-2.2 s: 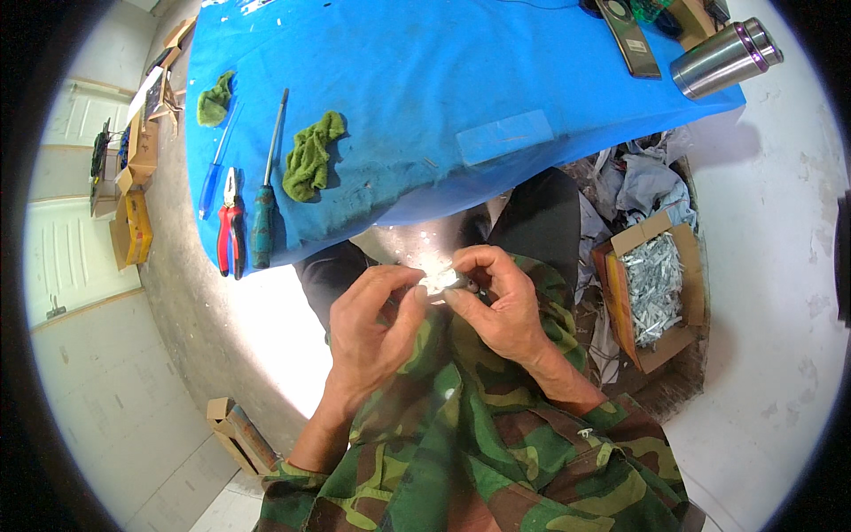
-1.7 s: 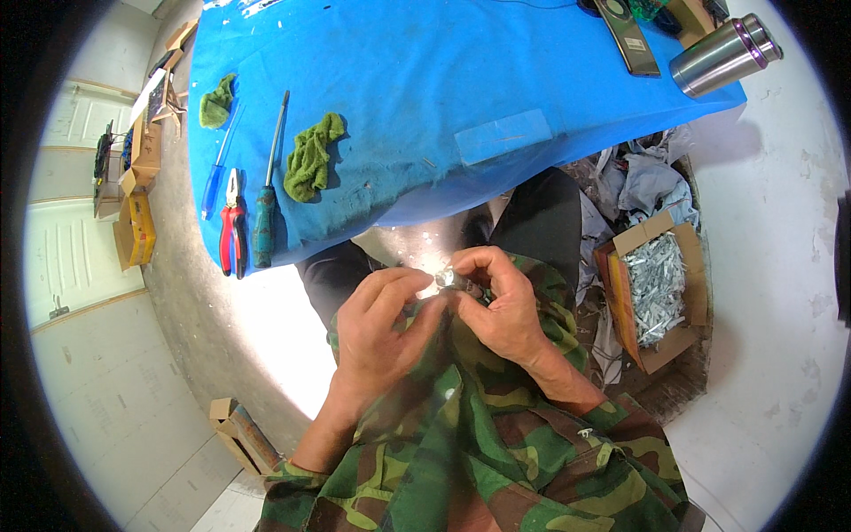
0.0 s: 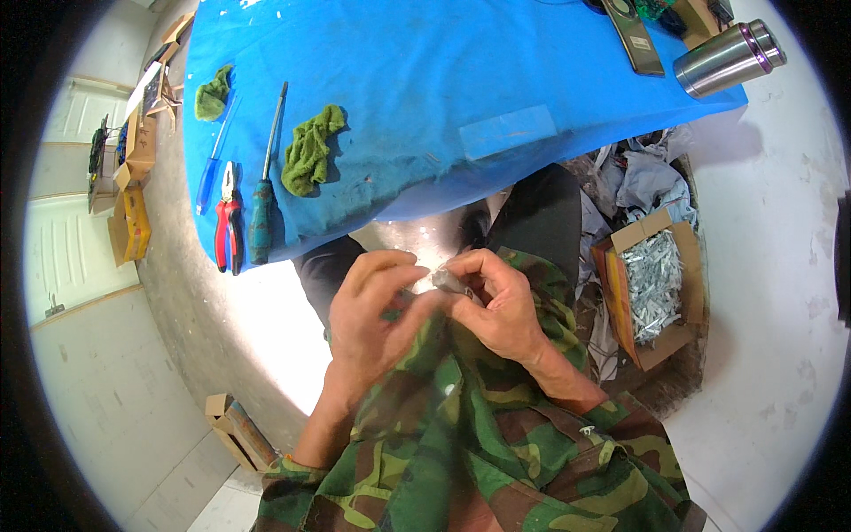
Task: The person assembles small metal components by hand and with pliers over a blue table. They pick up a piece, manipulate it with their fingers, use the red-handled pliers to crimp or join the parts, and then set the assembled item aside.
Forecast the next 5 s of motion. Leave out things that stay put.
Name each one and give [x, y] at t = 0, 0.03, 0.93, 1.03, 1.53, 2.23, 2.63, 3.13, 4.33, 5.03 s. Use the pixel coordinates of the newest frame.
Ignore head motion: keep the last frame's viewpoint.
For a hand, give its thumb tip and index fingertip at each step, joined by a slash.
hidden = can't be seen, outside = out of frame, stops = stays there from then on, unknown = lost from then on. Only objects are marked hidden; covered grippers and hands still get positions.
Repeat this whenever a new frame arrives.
left hand: [433, 293]/[424, 275] [437, 298]/[430, 279] [417, 307]/[424, 281] [416, 303]/[424, 284] [411, 294]/[418, 284] [415, 284]/[417, 279] [419, 284]/[418, 277] [422, 287]/[428, 269] [427, 285]/[420, 272] [404, 277]/[402, 271]
right hand: [443, 301]/[445, 274] [443, 301]/[445, 273] [443, 303]/[445, 281] [443, 304]/[445, 282] [443, 303]/[443, 282] [432, 298]/[441, 276] [442, 290]/[451, 267] [445, 284]/[455, 261] [440, 287]/[425, 266] [442, 296]/[420, 277]

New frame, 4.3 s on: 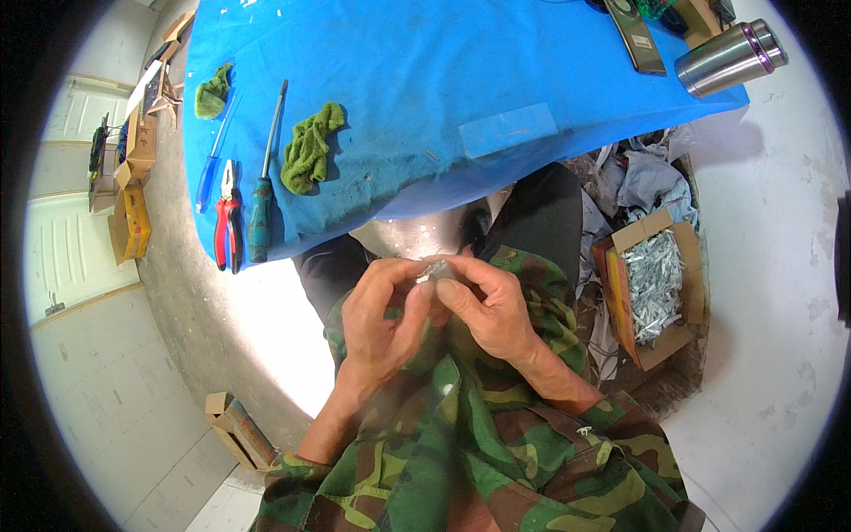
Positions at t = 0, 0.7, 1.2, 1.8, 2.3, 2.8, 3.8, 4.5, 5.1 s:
small silver metal motor: [439, 271] [437, 283] [448, 275] [432, 278] [436, 271] [438, 268] [480, 251] [463, 264] [416, 213]
small white plastic housing: hidden hidden hidden hidden hidden hidden [459, 283] [435, 282] [390, 230]
left hand: [426, 284]/[419, 271] [404, 275]/[402, 270] [382, 262]/[377, 254] [411, 289]/[409, 280] [422, 297]/[422, 273] [427, 296]/[426, 269] [474, 301]/[457, 262] [429, 296]/[427, 269] [385, 242]/[382, 216]
right hand: [440, 285]/[425, 265] [442, 295]/[419, 276] [451, 287]/[429, 270] [435, 291]/[427, 265] [438, 282]/[435, 252] [442, 279]/[439, 252] [496, 243]/[486, 229] [469, 273]/[467, 233] [455, 237]/[452, 184]

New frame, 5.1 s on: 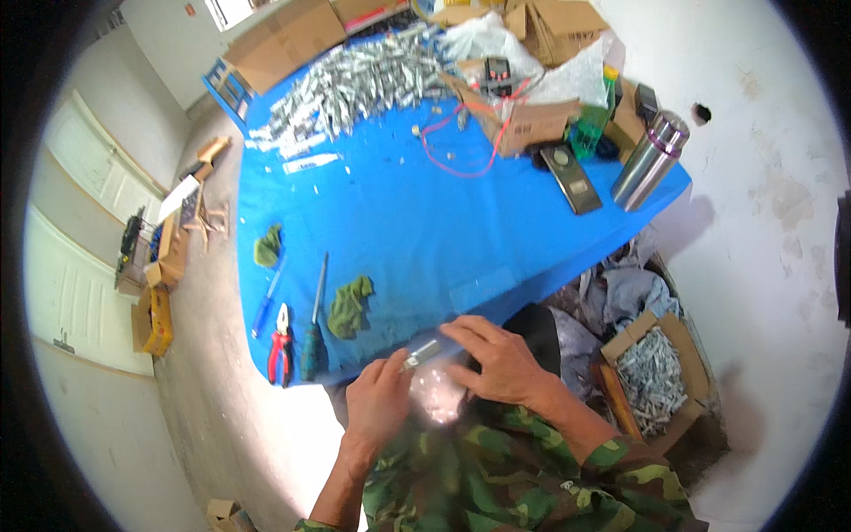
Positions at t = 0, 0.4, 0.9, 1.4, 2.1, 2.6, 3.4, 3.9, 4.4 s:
small silver metal motor: [425, 351] [382, 269] [380, 276] [376, 275] [380, 271] [385, 266] [390, 279] stops
small white plastic housing: [408, 363] [369, 285] [370, 290] [366, 288] [371, 284] [374, 278] [378, 292] stops
left hand: [405, 372]/[402, 353] [372, 293]/[367, 284] [369, 297]/[363, 288] [366, 298]/[360, 288] [373, 292]/[368, 283] [374, 285]/[369, 278] [378, 300]/[373, 291] stops
right hand: [452, 365]/[448, 330] [497, 246]/[500, 228] [502, 244]/[503, 232] [502, 240]/[502, 234] [500, 242]/[500, 227] [485, 273]/[483, 251] [461, 301]/[461, 284] stops

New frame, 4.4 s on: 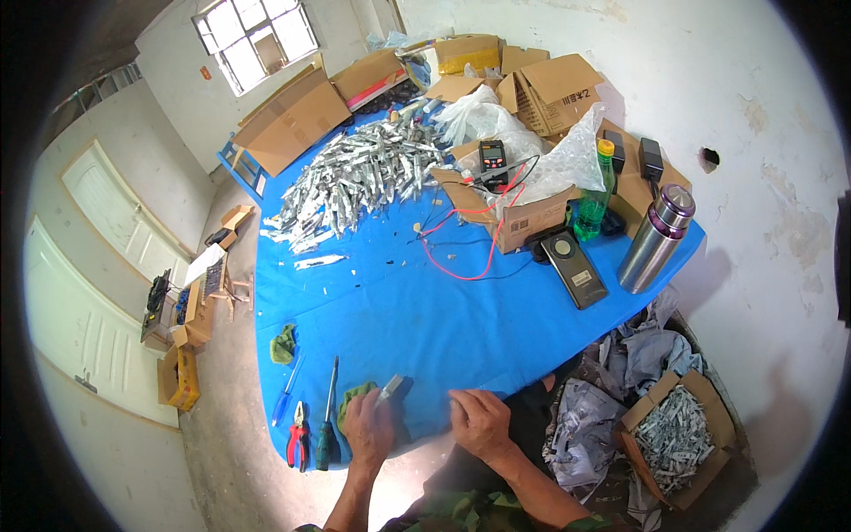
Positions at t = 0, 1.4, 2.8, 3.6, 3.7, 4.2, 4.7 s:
small silver metal motor: [394, 384] [432, 415] [430, 474] stops
small white plastic housing: [383, 395] [418, 422] [419, 476] stops
left hand: [383, 405]/[377, 393] [412, 430]/[411, 417] [419, 484]/[412, 475] [421, 479]/[415, 472] stops
right hand: [456, 402]/[455, 393] [452, 419]/[450, 395] [433, 481]/[440, 471] [433, 474]/[443, 469] [432, 473]/[442, 468] [436, 474]/[441, 465] [442, 471]/[440, 464]

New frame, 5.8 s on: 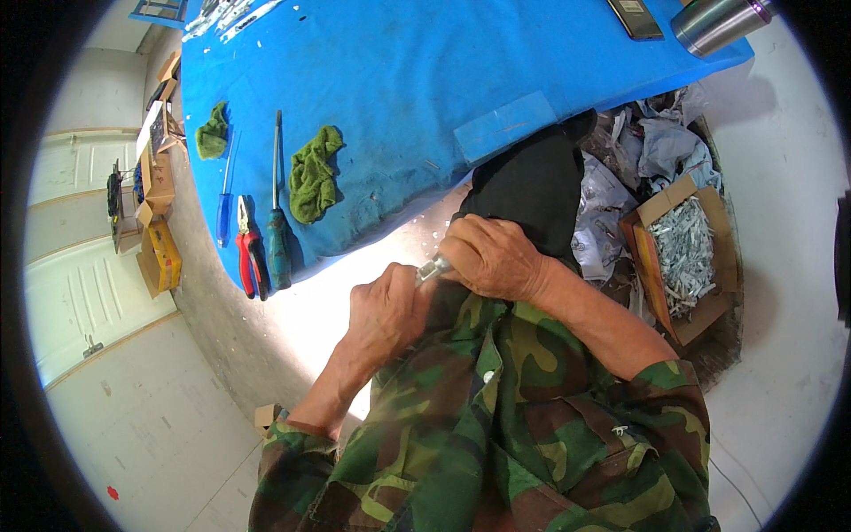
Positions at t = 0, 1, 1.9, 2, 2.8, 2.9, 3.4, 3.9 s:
small silver metal motor: [441, 265] [450, 250] [453, 240] [453, 240] [457, 235] [454, 239] [454, 243] [445, 249]
small white plastic housing: [425, 273] [429, 256] [434, 247] [434, 247] [437, 239] [434, 243] [422, 253] [403, 264]
left hand: [429, 285]/[410, 284] [431, 261]/[425, 261] [434, 257]/[435, 245] [436, 255]/[438, 245] [437, 249]/[441, 243] [432, 252]/[434, 246] [427, 263]/[420, 251] [416, 272]/[407, 253]
right hand: [437, 271]/[456, 252] [438, 261]/[455, 241] [439, 249]/[458, 235] [441, 248]/[458, 233] [449, 245]/[461, 227] [447, 248]/[458, 228] [450, 258]/[448, 236] [444, 257]/[438, 236]

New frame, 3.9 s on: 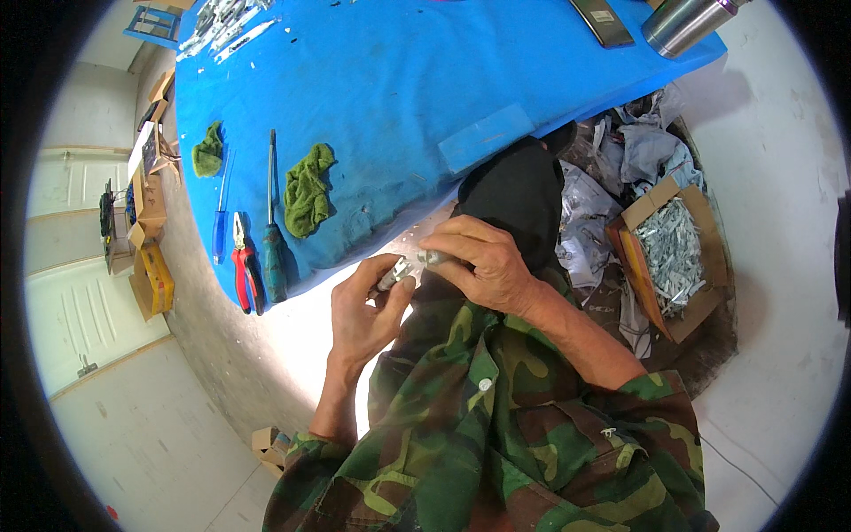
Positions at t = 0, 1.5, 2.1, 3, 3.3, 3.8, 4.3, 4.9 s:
small white plastic housing: [395, 274] [391, 286] [392, 292] [374, 291] [370, 284] [377, 281] [382, 280] [381, 292]
left hand: [408, 281]/[398, 264] [403, 280]/[401, 270] [410, 278]/[399, 268] [389, 279]/[383, 283] [391, 269]/[387, 262] [399, 268]/[396, 272] [402, 270]/[397, 271] [400, 279]/[397, 270]
right hand: [434, 266]/[428, 245] [431, 280]/[426, 261] [429, 270]/[433, 259] [424, 269]/[431, 252] [420, 275]/[428, 252] [422, 284]/[424, 262] stops

